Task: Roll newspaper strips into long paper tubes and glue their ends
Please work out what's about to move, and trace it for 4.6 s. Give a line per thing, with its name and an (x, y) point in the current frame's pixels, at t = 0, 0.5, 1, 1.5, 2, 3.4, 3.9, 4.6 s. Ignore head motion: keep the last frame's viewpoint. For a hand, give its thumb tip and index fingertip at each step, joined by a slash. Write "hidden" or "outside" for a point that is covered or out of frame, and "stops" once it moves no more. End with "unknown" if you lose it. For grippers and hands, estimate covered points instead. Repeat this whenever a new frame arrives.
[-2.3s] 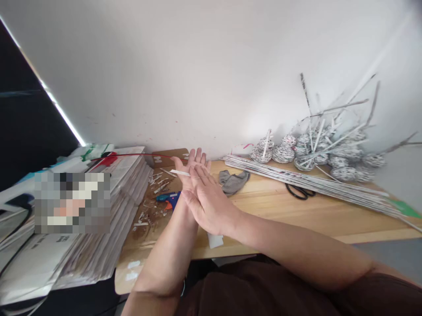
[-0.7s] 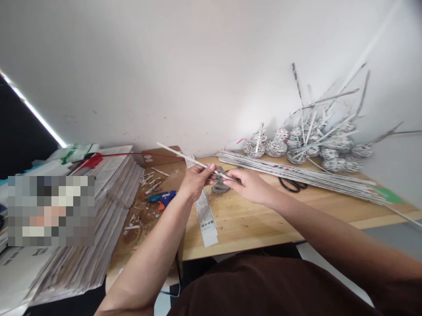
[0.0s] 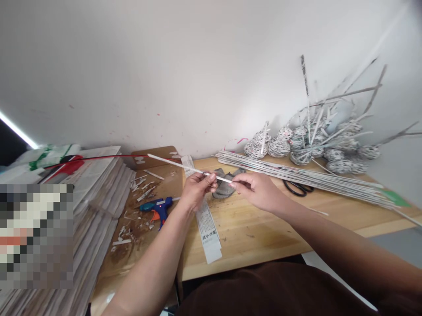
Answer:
rolled newspaper tube: (228, 181) (228, 185) (229, 186) (230, 187) (226, 182) (209, 184) (214, 184) (219, 185)
left hand: (216, 175)/(216, 174) (219, 178)/(218, 177) (225, 182)/(222, 182) (226, 183)/(223, 181) (222, 179)/(220, 179) (231, 188)/(227, 185) (228, 187)/(225, 185) (228, 186)/(225, 185)
right hand: (232, 184)/(231, 188) (235, 189)/(235, 197) (238, 190)/(235, 192) (239, 191)/(237, 190) (240, 189)/(239, 188) (237, 191)/(238, 194) (239, 189)/(242, 197) (238, 194)/(238, 191)

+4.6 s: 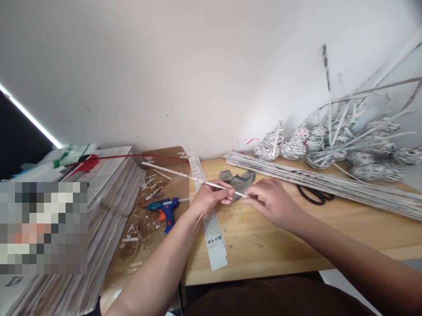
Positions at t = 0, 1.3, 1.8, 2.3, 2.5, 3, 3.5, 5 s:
rolled newspaper tube: (226, 189) (239, 194) (241, 195) (239, 195) (239, 194) (243, 196) (243, 194) (247, 196)
right hand: (246, 199)/(246, 196) (244, 200)/(249, 208) (245, 199)/(249, 203) (239, 196)/(240, 201) (238, 196)/(241, 202) (244, 198)/(247, 207) (244, 199)/(247, 203) (245, 192)/(248, 206)

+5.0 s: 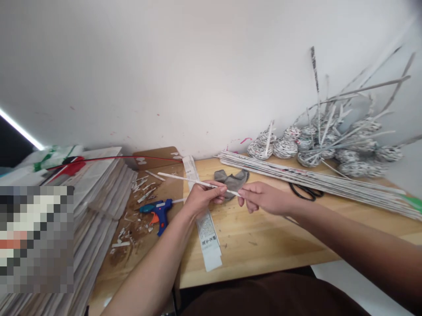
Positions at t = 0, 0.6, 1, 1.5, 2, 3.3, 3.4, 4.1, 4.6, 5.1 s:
rolled newspaper tube: (241, 196) (246, 196) (250, 197) (251, 197) (251, 197) (259, 208) (262, 205) (262, 205) (264, 202) (267, 212)
left hand: (227, 189)/(225, 188) (226, 188)/(224, 188) (225, 188)/(224, 188) (223, 186)/(222, 186) (223, 186)/(223, 187) (227, 192)/(227, 190) (227, 192)/(226, 189) (225, 190)/(223, 188) (220, 183)/(218, 183) (220, 185)/(219, 184)

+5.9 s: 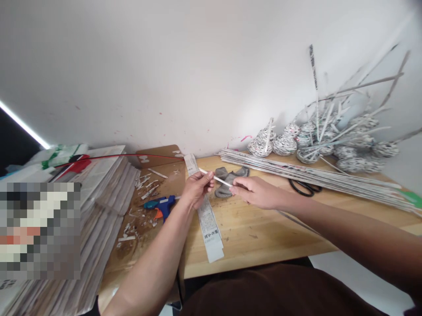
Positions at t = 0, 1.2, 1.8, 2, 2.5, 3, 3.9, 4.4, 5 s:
rolled newspaper tube: (265, 204) (268, 208) (266, 208) (266, 198) (285, 171) hidden hidden hidden hidden
grey cloth: (229, 179) (229, 179) (229, 179) (229, 179) (229, 179) (229, 179) (229, 179) (218, 186) (217, 172)
left hand: (215, 172)/(214, 175) (219, 177)/(217, 178) (216, 175)/(213, 176) (215, 174)/(212, 177) (203, 167)/(198, 161) (190, 163)/(190, 163) (189, 163)/(192, 163) (181, 163)/(190, 163) (231, 186)/(240, 179)
right hand: (230, 188)/(235, 194) (232, 186)/(238, 200) (228, 192)/(236, 199) (235, 191)/(242, 205) (260, 163)/(258, 165) (261, 165)/(260, 162) (283, 156)/(283, 156) (221, 188)/(215, 181) (214, 171)/(218, 174)

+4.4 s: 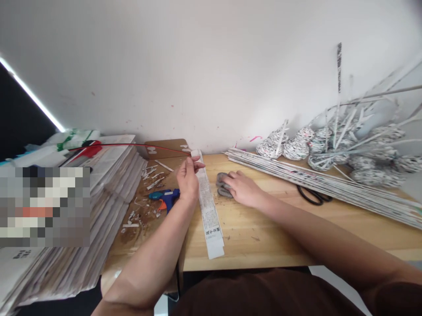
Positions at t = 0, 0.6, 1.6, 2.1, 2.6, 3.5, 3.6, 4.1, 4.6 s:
grey cloth: (224, 184) (224, 171) (223, 177) (231, 170) (232, 172) (233, 174) (229, 171) (228, 169) (222, 170)
left hand: (190, 158)/(198, 159) (237, 186)/(248, 181) (325, 228)/(324, 207) (231, 172)/(227, 162) (261, 177)/(247, 155) (201, 157)/(195, 155) (197, 154)/(194, 153) (193, 146)/(192, 150) (188, 145)/(183, 148)
right hand: (227, 187)/(221, 180) (221, 170)/(225, 172) (222, 172)/(224, 170) (229, 164)/(229, 168) (244, 154)/(232, 155) (232, 154)/(232, 166) (226, 162)/(226, 162) (227, 159)/(226, 164) (221, 168)/(219, 169)

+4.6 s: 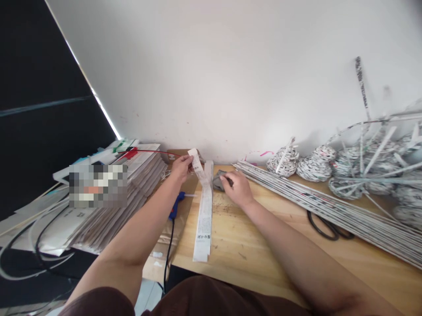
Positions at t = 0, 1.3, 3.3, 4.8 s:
grey cloth: (220, 181) hidden (228, 187) (228, 187)
long newspaper strip: (206, 197) (218, 182) (183, 245) (198, 239)
left hand: (195, 155)/(192, 158) (195, 155)/(192, 159) (118, 276)/(124, 270) (224, 183)/(225, 187)
right hand: (220, 178)/(220, 179) (222, 173)/(223, 181) (209, 189)/(216, 197) (228, 184)/(226, 182)

